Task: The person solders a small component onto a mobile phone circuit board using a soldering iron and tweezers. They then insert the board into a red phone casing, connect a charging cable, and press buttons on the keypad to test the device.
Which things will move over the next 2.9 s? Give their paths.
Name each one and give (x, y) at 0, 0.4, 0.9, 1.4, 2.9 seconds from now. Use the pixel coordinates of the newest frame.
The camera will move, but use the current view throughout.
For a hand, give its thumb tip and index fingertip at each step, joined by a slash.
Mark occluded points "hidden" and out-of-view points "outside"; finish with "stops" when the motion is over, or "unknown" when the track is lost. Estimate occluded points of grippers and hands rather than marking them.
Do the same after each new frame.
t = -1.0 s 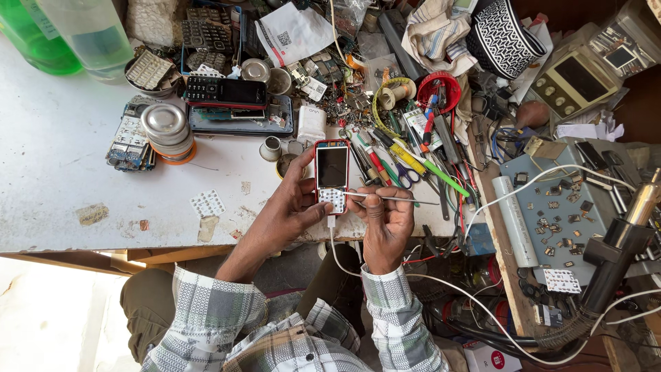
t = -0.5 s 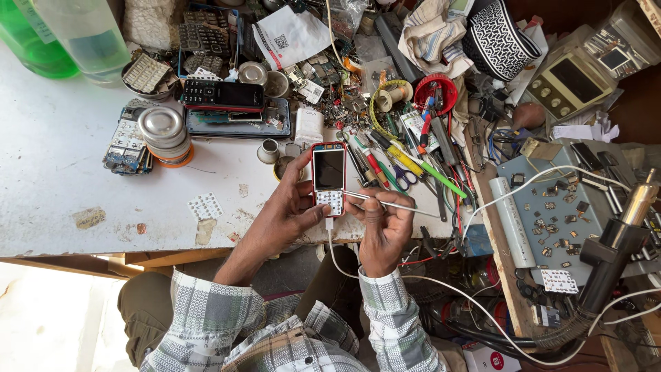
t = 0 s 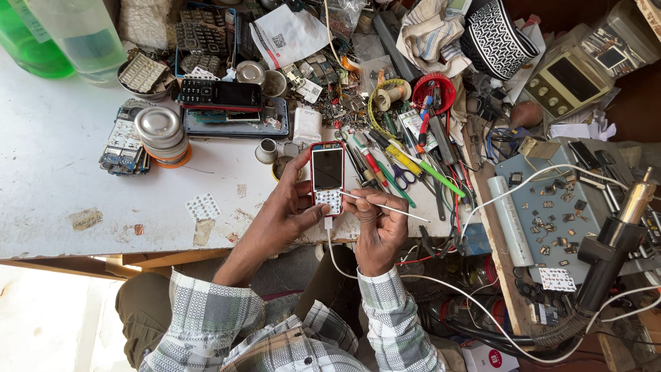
metal tweezers: (384, 207) (378, 212) (390, 209) (387, 203) (368, 233)
right hand: (362, 203)/(371, 195) (356, 204)/(364, 197) (368, 205)/(376, 198) (367, 202)/(374, 196) (346, 228)/(351, 220)

